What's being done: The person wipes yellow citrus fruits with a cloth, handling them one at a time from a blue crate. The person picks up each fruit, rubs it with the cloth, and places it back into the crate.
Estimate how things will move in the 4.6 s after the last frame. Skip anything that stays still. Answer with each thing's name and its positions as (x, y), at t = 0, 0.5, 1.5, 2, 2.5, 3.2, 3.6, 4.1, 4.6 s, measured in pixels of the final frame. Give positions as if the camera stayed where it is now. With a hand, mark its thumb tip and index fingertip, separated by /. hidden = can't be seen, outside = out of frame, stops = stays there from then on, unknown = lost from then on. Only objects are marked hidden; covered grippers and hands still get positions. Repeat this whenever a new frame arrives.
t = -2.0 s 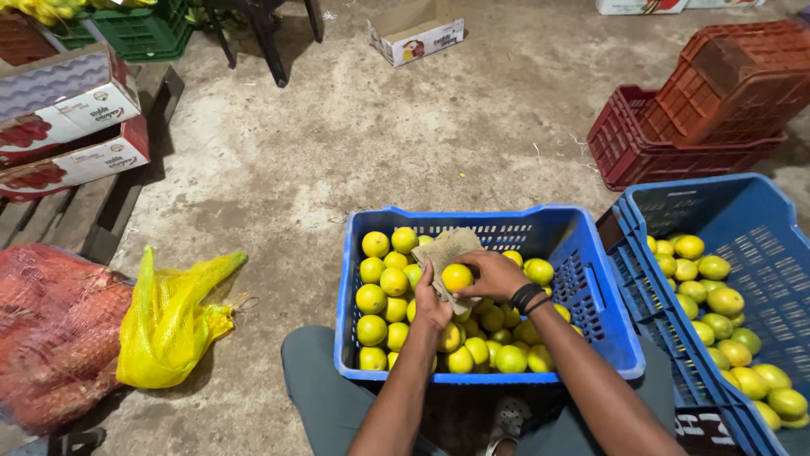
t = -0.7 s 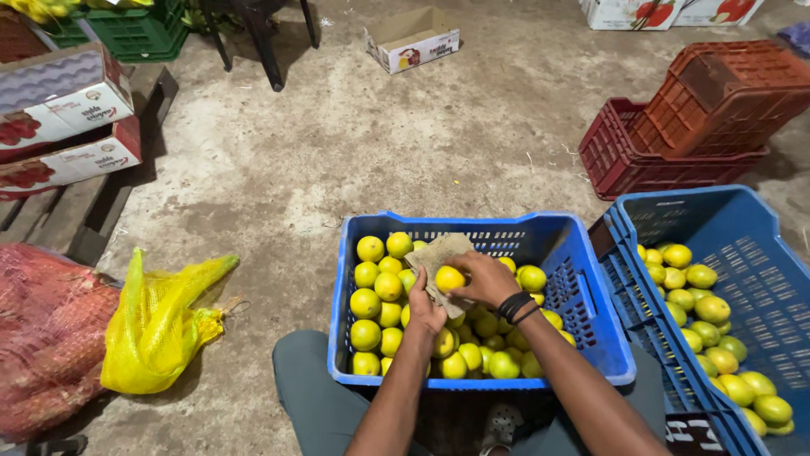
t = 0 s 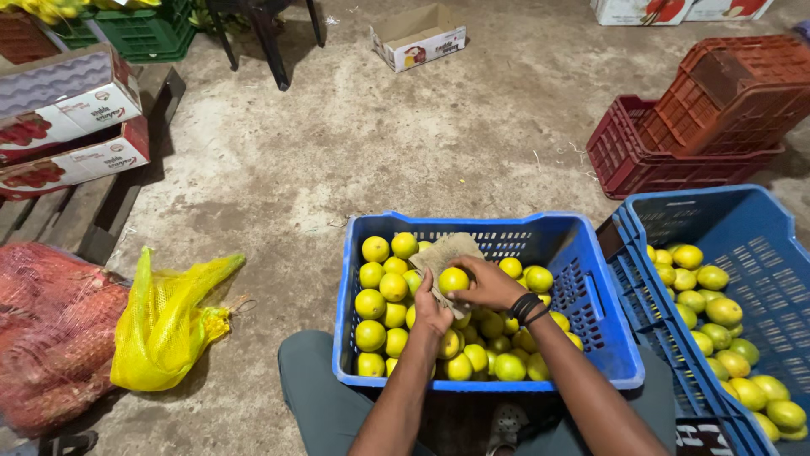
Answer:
beige burlap cloth: (445, 257) (446, 259) (449, 258) (447, 258) (451, 260) (453, 274) (458, 273) (453, 265) (452, 267)
deep yellow citrus fruit: (453, 281) (458, 274) (460, 286) (457, 274) (463, 291) (477, 273) (560, 273) (685, 273) (685, 273)
right hand: (455, 296)/(451, 269) (454, 289)/(454, 261) (460, 299)/(451, 272) (460, 289)/(462, 252) (459, 308)/(457, 273) (476, 291)/(477, 259) (623, 249)/(685, 225) (496, 274)/(507, 247) (520, 303)/(506, 286)

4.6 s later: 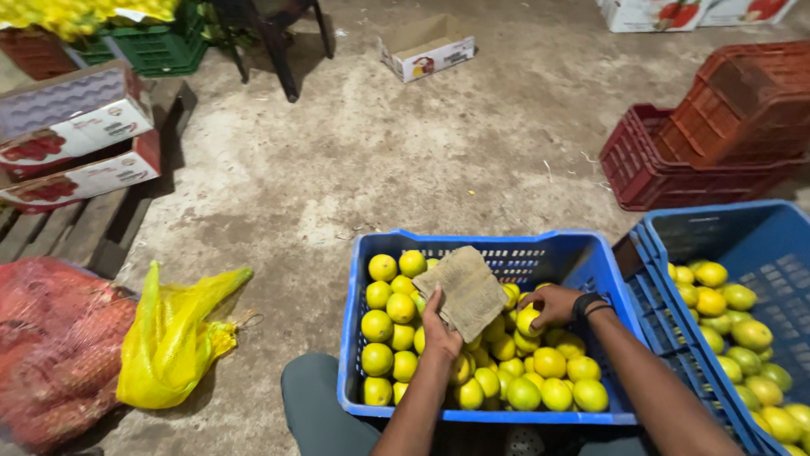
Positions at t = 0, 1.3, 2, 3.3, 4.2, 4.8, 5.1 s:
beige burlap cloth: (463, 291) (468, 286) (466, 285) (468, 282) (484, 271) (473, 269) (472, 273)
yellow citrus fruit: (530, 320) (465, 317) (475, 305) (476, 302) (489, 295) (478, 290) (477, 292)
left hand: (439, 287)/(454, 277) (444, 293)/(469, 292) (444, 291)/(466, 281) (445, 286)/(470, 278) (460, 265)/(485, 263) (446, 269)/(471, 264) (444, 270)/(469, 266)
right hand: (535, 329)/(520, 310) (462, 334)/(460, 300) (470, 326)/(483, 293) (476, 314)/(488, 286) (483, 306)/(496, 277) (477, 310)/(488, 281) (480, 304)/(489, 282)

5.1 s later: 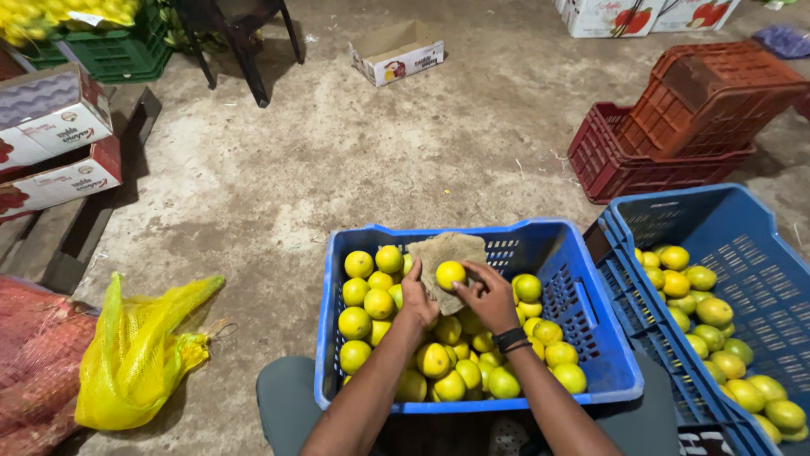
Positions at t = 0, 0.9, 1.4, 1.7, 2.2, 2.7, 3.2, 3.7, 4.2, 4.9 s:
yellow citrus fruit: (451, 275) (451, 275) (452, 280) (459, 273) (470, 269) (460, 271) (460, 265) (455, 268) (459, 271) (457, 281)
right hand: (454, 286)/(462, 264) (457, 282)/(463, 260) (453, 290)/(463, 263) (459, 282)/(470, 259) (459, 282)/(479, 255) (454, 291)/(468, 258) (455, 283)/(472, 253) (453, 286)/(465, 257) (452, 288)/(468, 258) (448, 291)/(469, 269)

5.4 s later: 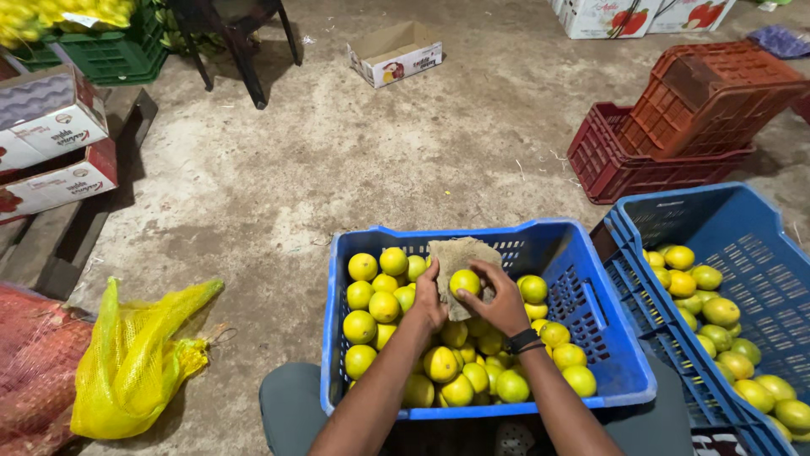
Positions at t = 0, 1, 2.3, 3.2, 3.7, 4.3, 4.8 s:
yellow citrus fruit: (464, 285) (465, 286) (464, 292) (645, 347) (769, 385) stops
green-yellow citrus fruit: hidden hidden hidden hidden hidden (484, 254) (461, 272)
left hand: (435, 257)/(461, 258) (437, 258)/(463, 258) (430, 261)/(456, 260) (413, 252)/(438, 243) (424, 249)/(442, 243) (430, 255)/(453, 250) (436, 256)/(459, 254)
right hand: (459, 293)/(470, 264) (464, 292)/(470, 256) (457, 306)/(466, 275) (474, 295)/(466, 276) (469, 307)/(472, 285) (481, 275)/(496, 244) (465, 283)/(473, 255)

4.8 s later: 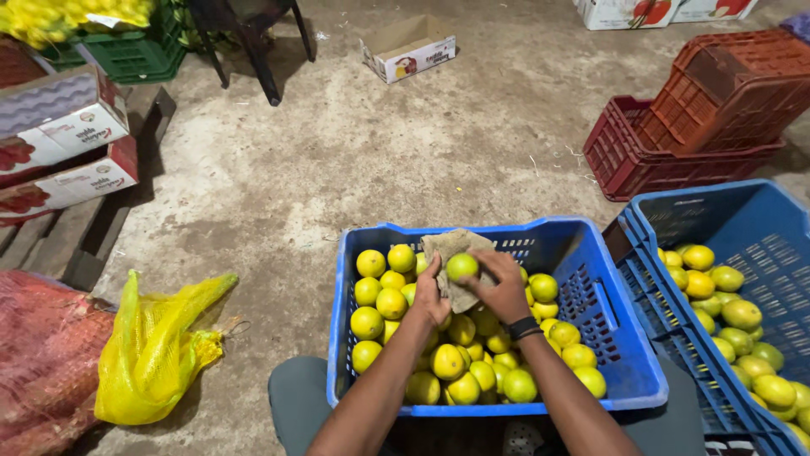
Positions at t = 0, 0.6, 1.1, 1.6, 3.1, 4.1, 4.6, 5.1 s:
beige burlap cloth: (453, 257) (454, 267) (448, 261) (445, 256) (433, 252) stops
green-yellow citrus fruit: (462, 267) (471, 267) (466, 260) (461, 260) (442, 262) stops
left hand: (437, 252)/(461, 249) (438, 258)/(461, 255) (428, 255)/(450, 251) (428, 252)/(451, 249) (415, 249)/(437, 242) stops
right hand: (466, 279)/(474, 250) (474, 269)/(482, 251) (459, 274)/(471, 246) (453, 276)/(463, 246) (441, 269)/(447, 246) (445, 275)/(443, 239) stops

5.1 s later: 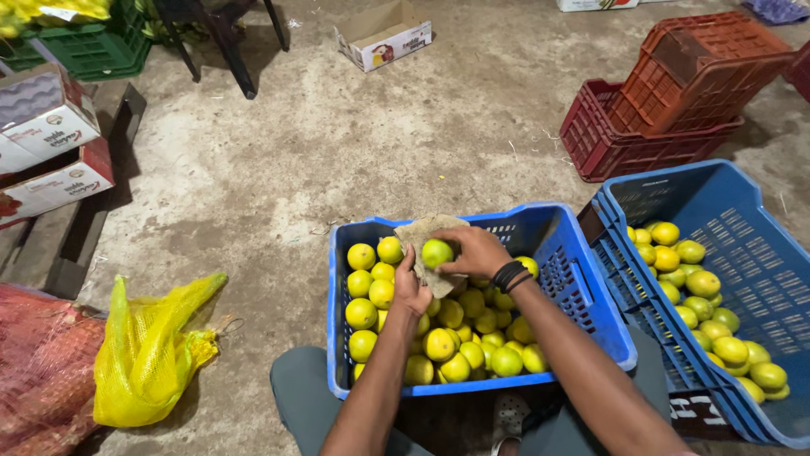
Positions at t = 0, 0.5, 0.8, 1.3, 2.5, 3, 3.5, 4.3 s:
right hand: (438, 270)/(430, 237) (443, 268)/(435, 233) (441, 277)/(441, 246) (440, 274)/(441, 250) (432, 262)/(435, 227) (436, 273)/(434, 237) (439, 268)/(438, 237) (441, 264)/(450, 233)

